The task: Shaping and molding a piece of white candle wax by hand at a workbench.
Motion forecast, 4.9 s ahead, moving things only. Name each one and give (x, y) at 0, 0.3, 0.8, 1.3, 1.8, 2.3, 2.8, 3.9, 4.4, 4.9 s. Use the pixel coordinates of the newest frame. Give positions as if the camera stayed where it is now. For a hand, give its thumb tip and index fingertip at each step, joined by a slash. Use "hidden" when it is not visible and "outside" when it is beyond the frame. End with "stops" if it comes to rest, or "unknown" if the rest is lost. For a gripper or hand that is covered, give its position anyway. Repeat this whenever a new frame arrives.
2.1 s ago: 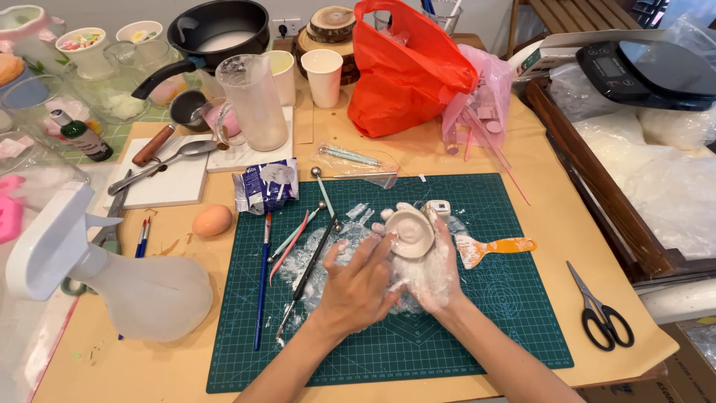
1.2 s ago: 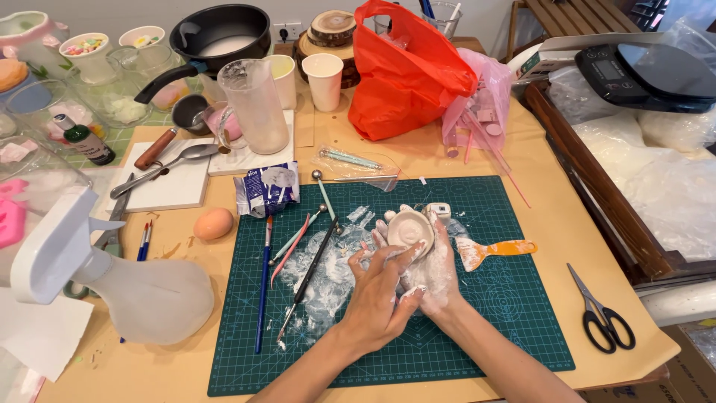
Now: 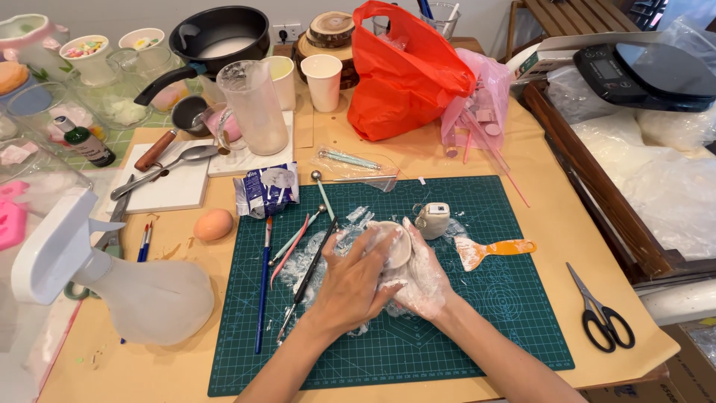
small off-white molded dish: (390, 244) (390, 245) (385, 246) (384, 247) (385, 247) (383, 247) (380, 250) (377, 257) (381, 256) (388, 251)
left hand: (400, 286)/(394, 236) (398, 282)/(388, 233) (394, 274)/(387, 234) (386, 266)/(377, 227) (393, 274)/(384, 236) (375, 265)/(369, 240) (375, 263)/(370, 235) (365, 247)/(366, 240) (363, 247)/(375, 233) (369, 252)/(383, 236)
right hand: (407, 222)/(376, 228) (406, 222)/(375, 224) (402, 224)/(374, 226) (403, 225)/(374, 225) (405, 226)/(377, 225) (404, 228)/(375, 226) (400, 231)/(373, 233) (397, 227)/(363, 235) (397, 232)/(364, 236) (406, 226)/(375, 229)

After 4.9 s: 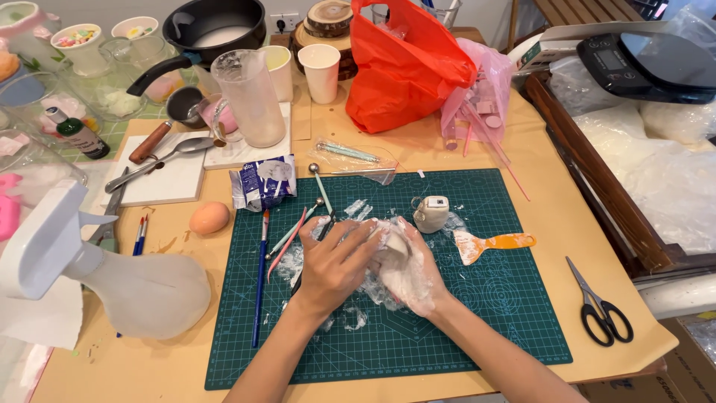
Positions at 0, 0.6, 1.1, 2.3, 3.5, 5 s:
left hand: (366, 248)/(381, 232) (377, 255)/(377, 229) (381, 256)/(377, 228) (384, 259)/(378, 228) (377, 261)/(372, 226) (387, 255)/(378, 226)

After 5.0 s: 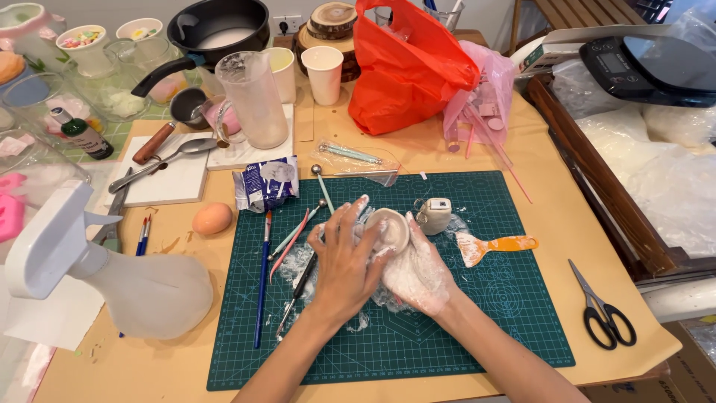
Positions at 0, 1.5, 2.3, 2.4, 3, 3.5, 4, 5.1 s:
left hand: (391, 255)/(382, 226) (387, 258)/(383, 235) (395, 265)/(394, 240) (391, 260)/(388, 234) (405, 273)/(401, 248) (394, 262)/(392, 235) (398, 262)/(395, 232) (383, 265)/(385, 253)

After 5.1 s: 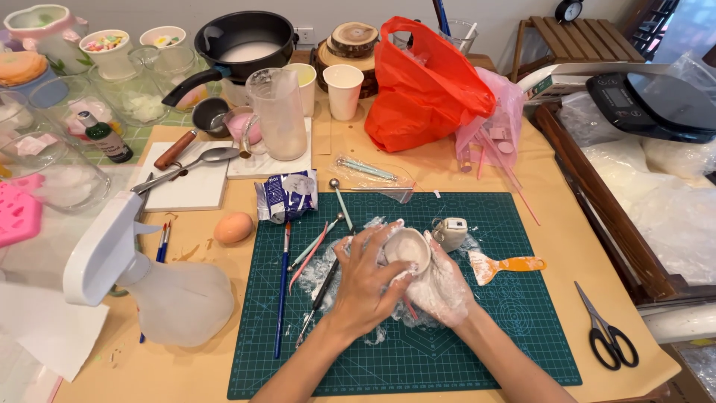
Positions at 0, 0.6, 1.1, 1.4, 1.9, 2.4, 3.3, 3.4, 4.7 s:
small off-white molded dish: (407, 252) (420, 258) (415, 262) (417, 263) (417, 257) (424, 251) (424, 248) (423, 249) (434, 242)
left hand: (410, 280)/(411, 268) (410, 280)/(414, 251) (425, 290)/(422, 267) (422, 297)/(420, 277) (409, 272)/(409, 249) (403, 257)/(411, 248) (403, 261)/(408, 266) (403, 261)/(407, 256) (409, 277)/(416, 255)
right hand: (430, 237)/(397, 234) (440, 232)/(416, 233) (431, 239)/(406, 237) (432, 238)/(403, 237) (437, 232)/(405, 231) (442, 231)/(413, 224) (447, 229)/(416, 223) (446, 229)/(415, 224) (462, 225)/(429, 214)

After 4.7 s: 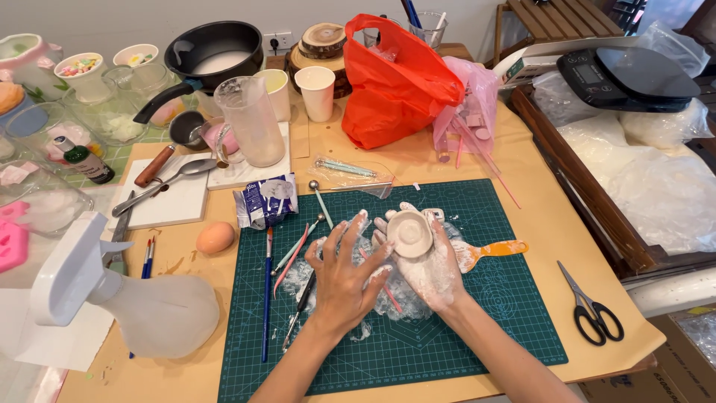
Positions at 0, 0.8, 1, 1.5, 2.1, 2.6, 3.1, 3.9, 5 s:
small off-white molded dish: (409, 234) (405, 233) (395, 236) (380, 235) (377, 260) (381, 254) stops
left hand: (386, 271)/(391, 249) (398, 281)/(395, 254) (409, 280)/(409, 250) (380, 258)/(364, 249) (365, 253)/(359, 242) (367, 259)/(375, 254) (358, 257)/(361, 244) (371, 251)/(361, 241) (367, 254)/(372, 248)
right hand: (434, 214)/(402, 207) (430, 216)/(395, 210) (422, 220)/(386, 215) (401, 233)/(380, 218) (392, 243)/(366, 250) (395, 250)/(377, 243) (397, 240)/(372, 241) (401, 235)/(378, 236) (395, 241)/(374, 239)

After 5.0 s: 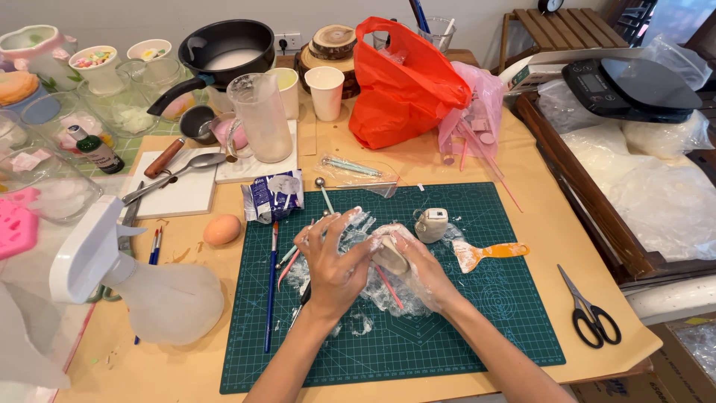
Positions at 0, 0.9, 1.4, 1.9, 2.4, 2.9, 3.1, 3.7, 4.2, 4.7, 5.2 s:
left hand: (372, 248)/(377, 242) (382, 251)/(357, 200) (374, 241)/(352, 197) (376, 242)/(354, 193) (397, 259)/(366, 198) (386, 247)/(365, 195) (398, 260)/(376, 203) (376, 258)/(384, 236) (368, 241)/(364, 236) (374, 249)/(379, 238) (359, 242)/(361, 231)
right hand: (398, 237)/(378, 235) (394, 247)/(377, 236) (392, 247)/(376, 238) (393, 247)/(376, 239) (400, 240)/(379, 233) (399, 242)/(381, 234) (400, 241)/(384, 231) (400, 239)/(383, 233) (395, 231)/(369, 235) (410, 227)/(379, 231) (395, 231)/(364, 227)

